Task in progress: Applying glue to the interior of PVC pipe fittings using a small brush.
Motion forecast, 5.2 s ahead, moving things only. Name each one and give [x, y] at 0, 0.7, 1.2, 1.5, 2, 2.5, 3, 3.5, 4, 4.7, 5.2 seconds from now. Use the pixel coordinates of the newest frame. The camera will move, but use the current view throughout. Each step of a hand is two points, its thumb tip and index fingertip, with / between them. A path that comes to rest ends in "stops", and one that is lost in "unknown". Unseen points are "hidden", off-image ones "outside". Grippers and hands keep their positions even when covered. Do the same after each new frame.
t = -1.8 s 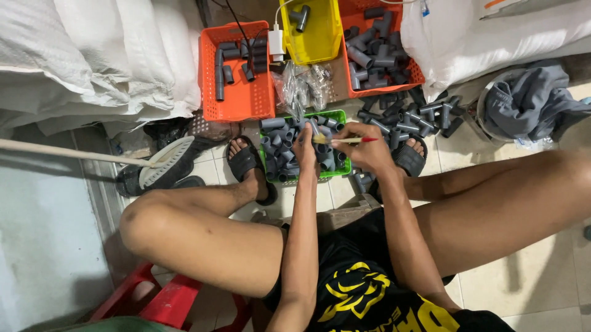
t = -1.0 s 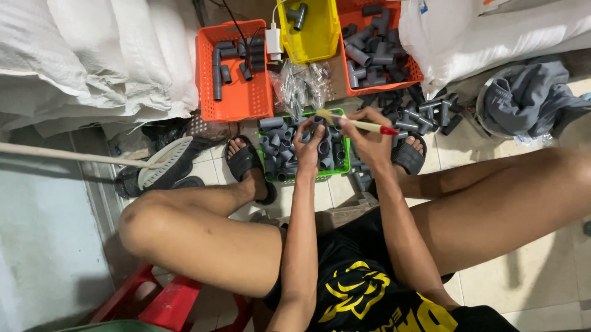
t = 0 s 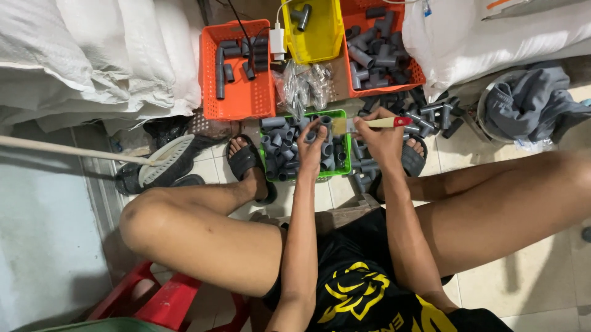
small paintbrush with red-tipped handle: [369, 124] [380, 123] [350, 138] [352, 141] [329, 156] [333, 149] [344, 143] [347, 143] [349, 142] [380, 125] [406, 73]
gray PVC tee fitting: [313, 135] [320, 133] [319, 134] [325, 142] [314, 142] [316, 140] [324, 141] [326, 139] [327, 139] [353, 114] [373, 75]
left hand: [324, 125]/[320, 118] [341, 132]/[329, 124] [329, 126]/[328, 135] [300, 121]/[307, 139] [285, 123]/[308, 138] [292, 119]/[312, 134] [299, 114]/[319, 130] [301, 116]/[319, 130] [302, 116]/[318, 127] [315, 130]/[307, 128] [308, 152]/[301, 146]
right hand: [354, 119]/[363, 122] [374, 110]/[365, 112] [327, 140]/[331, 131] [328, 150]/[334, 139] [317, 157]/[315, 143] [318, 153]/[320, 149] [325, 147]/[325, 148] [327, 138]/[328, 147] [330, 136]/[330, 145] [363, 111]/[370, 111] [387, 71]/[402, 66]

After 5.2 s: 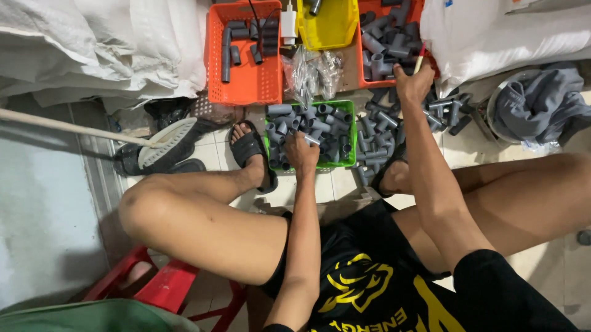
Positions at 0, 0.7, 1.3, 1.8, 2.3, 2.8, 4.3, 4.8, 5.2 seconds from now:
small paintbrush with red-tipped handle: [417, 67] [380, 112] [364, 123] [356, 133] [356, 119] [348, 125] [339, 125] [347, 123] [352, 122]
gray PVC tee fitting: hidden [298, 141] [316, 129] [315, 128] [324, 126] [320, 126] [318, 124] [315, 118] [315, 116]
left hand: [312, 143]/[305, 137] [306, 139]/[304, 133] [315, 126]/[318, 125] [306, 118]/[319, 126] [316, 113]/[314, 112] [306, 116]/[321, 111] [309, 106]/[315, 112] [309, 110]/[313, 114] [314, 112]/[310, 108]
right hand: [398, 64]/[414, 60] [390, 92]/[375, 102] [349, 123]/[353, 118] [341, 135]/[347, 129] [344, 117]/[348, 114] [341, 129]/[345, 122] [328, 127]/[335, 123] [338, 118]/[345, 118] [348, 114]/[351, 116]

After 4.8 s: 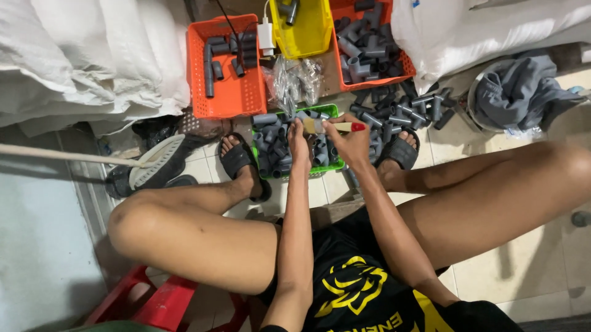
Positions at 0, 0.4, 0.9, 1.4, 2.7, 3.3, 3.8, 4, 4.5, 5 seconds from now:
small paintbrush with red-tipped handle: [333, 126] [338, 125] [337, 133] [337, 129] [350, 123] [336, 129] [341, 126] [336, 130] [340, 131] [347, 130]
gray PVC tee fitting: [304, 124] [304, 122] [306, 133] [304, 129] [310, 132] [310, 134] [307, 139] [306, 137] [310, 137] [309, 133]
left hand: [298, 117]/[302, 120] [302, 118]/[299, 115] [294, 117]/[305, 120] [297, 118]/[299, 116] [301, 121]/[306, 119] [304, 120]/[302, 123] [309, 124]/[315, 132] [300, 128]/[308, 132] [303, 130]/[304, 132] [303, 126]/[307, 120]
right hand: [325, 123]/[331, 122] [334, 118]/[336, 119] [325, 137]/[328, 133] [332, 127]/[335, 126] [341, 120]/[344, 120] [328, 126]/[329, 127] [333, 123]/[335, 125] [327, 126]/[331, 127] [332, 128]/[335, 131] [340, 126]/[343, 130]

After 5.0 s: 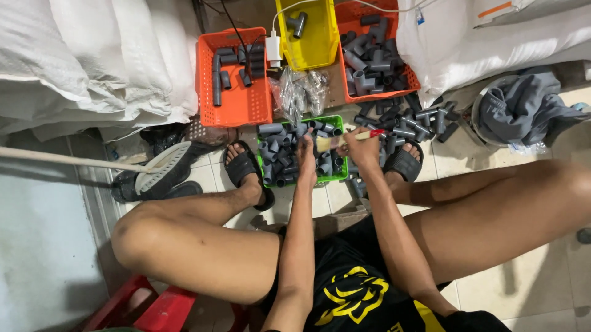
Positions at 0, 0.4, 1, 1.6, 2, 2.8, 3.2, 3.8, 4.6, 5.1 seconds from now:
small paintbrush with red-tipped handle: [349, 139] [353, 129] [345, 135] [352, 135] [355, 129] [358, 127] [360, 127] [361, 125] [345, 139] [353, 133]
gray PVC tee fitting: [311, 141] [308, 136] [308, 132] [312, 126] [315, 135] [315, 137] [312, 137] [315, 139] [308, 131] [315, 128]
left hand: [306, 134]/[310, 128] [317, 133]/[305, 132] [308, 117]/[299, 121] [306, 124]/[301, 120] [328, 131]/[317, 123] [320, 126]/[321, 126] [310, 125]/[315, 125] [318, 131]/[318, 132] [312, 127]/[306, 130] [315, 127]/[313, 126]
right hand: [342, 135]/[345, 139] [347, 123]/[349, 127] [321, 131]/[320, 126] [325, 127]/[331, 123] [332, 131]/[332, 122] [339, 130]/[340, 136] [335, 127]/[340, 127] [334, 139]/[338, 140] [324, 137]/[326, 129] [328, 136]/[333, 130]

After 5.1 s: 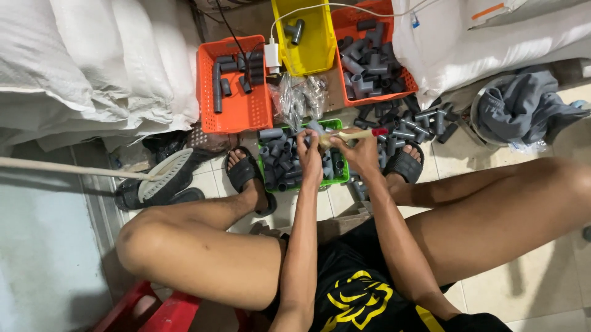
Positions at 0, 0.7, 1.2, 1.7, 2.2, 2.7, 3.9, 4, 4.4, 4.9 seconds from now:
small paintbrush with red-tipped handle: [352, 136] [361, 135] [355, 133] [350, 138] [342, 140] [370, 131] [338, 145] [337, 145] [355, 134] [352, 135]
left hand: [314, 131]/[312, 130] [321, 130]/[307, 130] [332, 149]/[309, 121] [317, 135]/[308, 134] [313, 131]/[317, 129] [310, 129]/[305, 120] [310, 134]/[320, 136] [294, 131]/[312, 133] [305, 129]/[312, 127] [309, 128]/[317, 127]
right hand: [327, 139]/[331, 134] [340, 125]/[344, 121] [329, 131]/[337, 132] [328, 134]/[330, 129] [322, 137]/[324, 134] [348, 121]/[352, 119] [319, 141]/[320, 134] [317, 146]/[318, 140] [333, 130]/[335, 124] [326, 128]/[331, 124]

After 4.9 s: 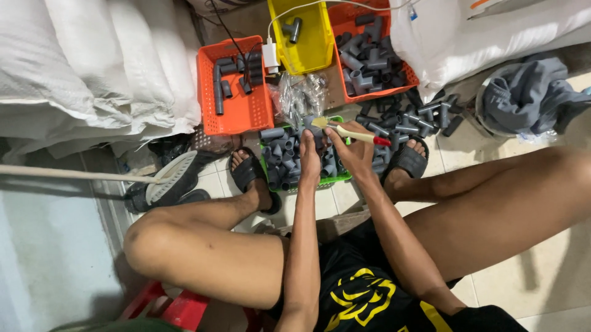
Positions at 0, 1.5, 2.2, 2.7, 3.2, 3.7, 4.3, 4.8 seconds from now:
small paintbrush with red-tipped handle: [350, 133] [350, 131] [359, 127] [349, 130] [335, 144] [344, 136] [349, 133] [349, 131]
gray PVC tee fitting: [314, 132] [313, 145] [313, 146] [314, 142] [309, 132] [317, 134] [316, 140] [310, 143]
left hand: [308, 128]/[316, 126] [329, 143]/[317, 133] [323, 144]/[316, 131] [328, 147]/[319, 130] [299, 132]/[314, 138] [314, 125]/[321, 135] [306, 131]/[321, 134] [303, 135]/[308, 134]
right hand: [324, 127]/[328, 123] [331, 128]/[333, 124] [337, 129]/[342, 133] [326, 137]/[330, 135] [316, 141]/[316, 134] [322, 133]/[319, 127] [326, 129]/[330, 122] [326, 138]/[329, 131]

